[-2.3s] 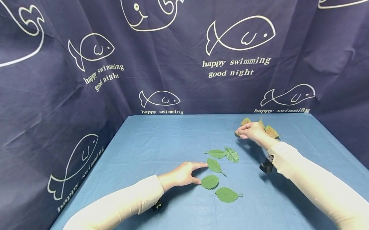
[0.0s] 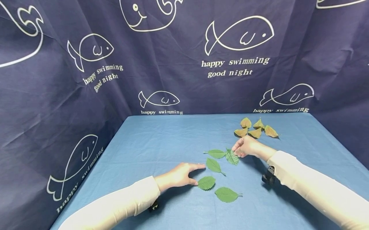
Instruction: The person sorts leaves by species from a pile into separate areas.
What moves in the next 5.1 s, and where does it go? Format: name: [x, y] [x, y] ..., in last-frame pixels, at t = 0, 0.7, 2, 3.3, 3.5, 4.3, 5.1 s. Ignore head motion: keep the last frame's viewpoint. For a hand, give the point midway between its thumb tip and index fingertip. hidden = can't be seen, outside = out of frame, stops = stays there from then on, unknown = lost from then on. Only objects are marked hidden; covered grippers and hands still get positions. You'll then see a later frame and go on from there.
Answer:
dark green deeply veined leaf: [232, 157] [229, 150] [216, 132] [211, 128] stops
right hand: [238, 154] [234, 145] [223, 129] [219, 124] [218, 124] [217, 133] [220, 148]

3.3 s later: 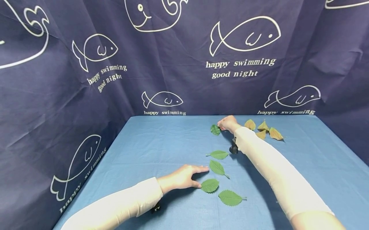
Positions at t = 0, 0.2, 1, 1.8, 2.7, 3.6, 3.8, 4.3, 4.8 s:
green oval leaf with stem: [219, 155] [219, 155] [219, 155] [219, 155] [218, 153] [213, 141] [212, 138] [209, 132] [206, 128]
right hand: [222, 125] [222, 125] [221, 135] [224, 150] [227, 151] [221, 138] [220, 135] [217, 130] [214, 125]

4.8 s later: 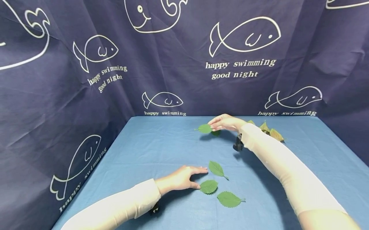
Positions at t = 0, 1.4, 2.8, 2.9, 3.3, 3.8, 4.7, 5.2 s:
right hand: [214, 126] [213, 126] [219, 127] [219, 128] [219, 137] [223, 146] [232, 169] [235, 189]

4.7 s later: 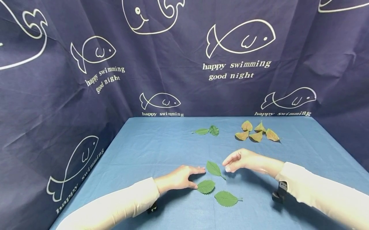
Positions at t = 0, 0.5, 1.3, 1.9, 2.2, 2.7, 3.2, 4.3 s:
large broad green leaf: [226, 199] [226, 199] [225, 199] [225, 195] [226, 197] [227, 189] [228, 178] [225, 154]
right hand: [229, 168] [232, 188] [232, 198] [232, 196] [234, 196] [235, 188] [235, 178] [233, 154]

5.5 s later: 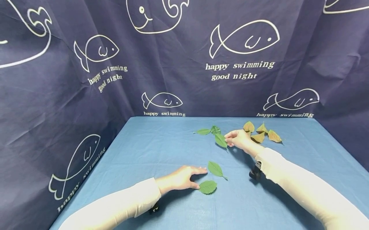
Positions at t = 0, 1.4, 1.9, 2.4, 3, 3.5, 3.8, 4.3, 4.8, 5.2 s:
left hand: [208, 181] [208, 181] [209, 177] [212, 181] [212, 184] [212, 186] stops
right hand: [229, 140] [231, 140] [226, 144] [220, 153] [216, 162] [217, 166] stops

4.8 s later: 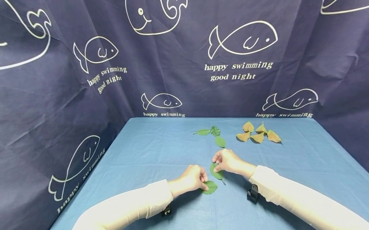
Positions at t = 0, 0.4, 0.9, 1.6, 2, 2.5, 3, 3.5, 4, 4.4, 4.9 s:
narrow green leaf with stem: [216, 171] [216, 172] [217, 173] [215, 168] [215, 165] [215, 161] [214, 156] [213, 151] [214, 147] [214, 145] [215, 144]
round serrated green leaf: [210, 187] [210, 188] [210, 188] [206, 186] [204, 182] [203, 175] [201, 170] [199, 164] [198, 159] [198, 155] [197, 152]
left hand: [210, 188] [210, 188] [210, 188] [209, 183] [206, 179] [204, 172] [201, 168] [200, 162] [197, 158] [197, 154] [197, 151]
right hand: [218, 168] [218, 168] [218, 166] [220, 161] [222, 160] [223, 155] [222, 151] [221, 146] [222, 142] [222, 141] [222, 139]

